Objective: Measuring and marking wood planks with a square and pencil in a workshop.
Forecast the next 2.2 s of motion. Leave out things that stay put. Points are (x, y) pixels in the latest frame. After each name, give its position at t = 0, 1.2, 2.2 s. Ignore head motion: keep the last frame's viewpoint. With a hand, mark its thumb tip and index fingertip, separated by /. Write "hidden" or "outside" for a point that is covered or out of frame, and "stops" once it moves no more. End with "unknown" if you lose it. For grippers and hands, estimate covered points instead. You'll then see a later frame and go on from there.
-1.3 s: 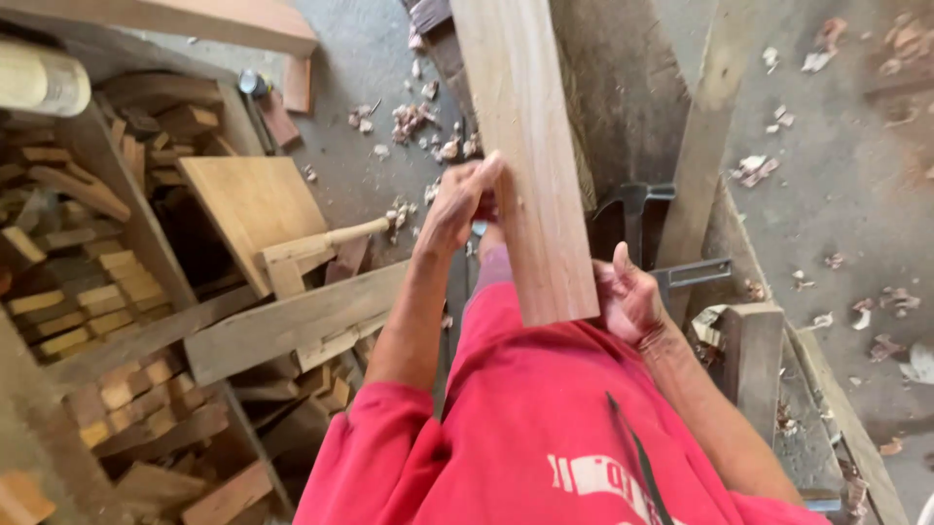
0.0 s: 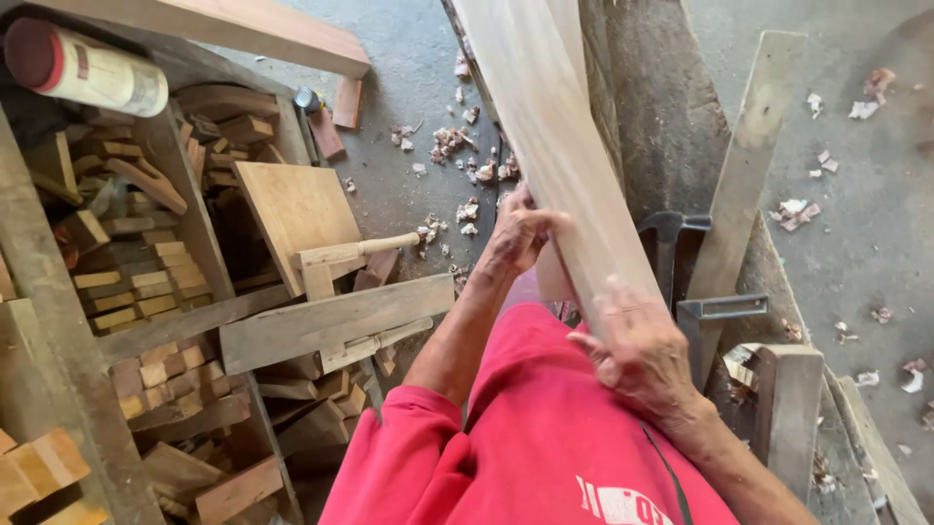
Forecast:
long light wooden plank: (562, 153) (647, 248) (555, 118)
left hand: (563, 218)/(561, 175) (514, 238)/(506, 234) (537, 144)/(519, 139)
right hand: (572, 333)/(602, 293) (782, 248)/(823, 229) (594, 210)/(596, 245)

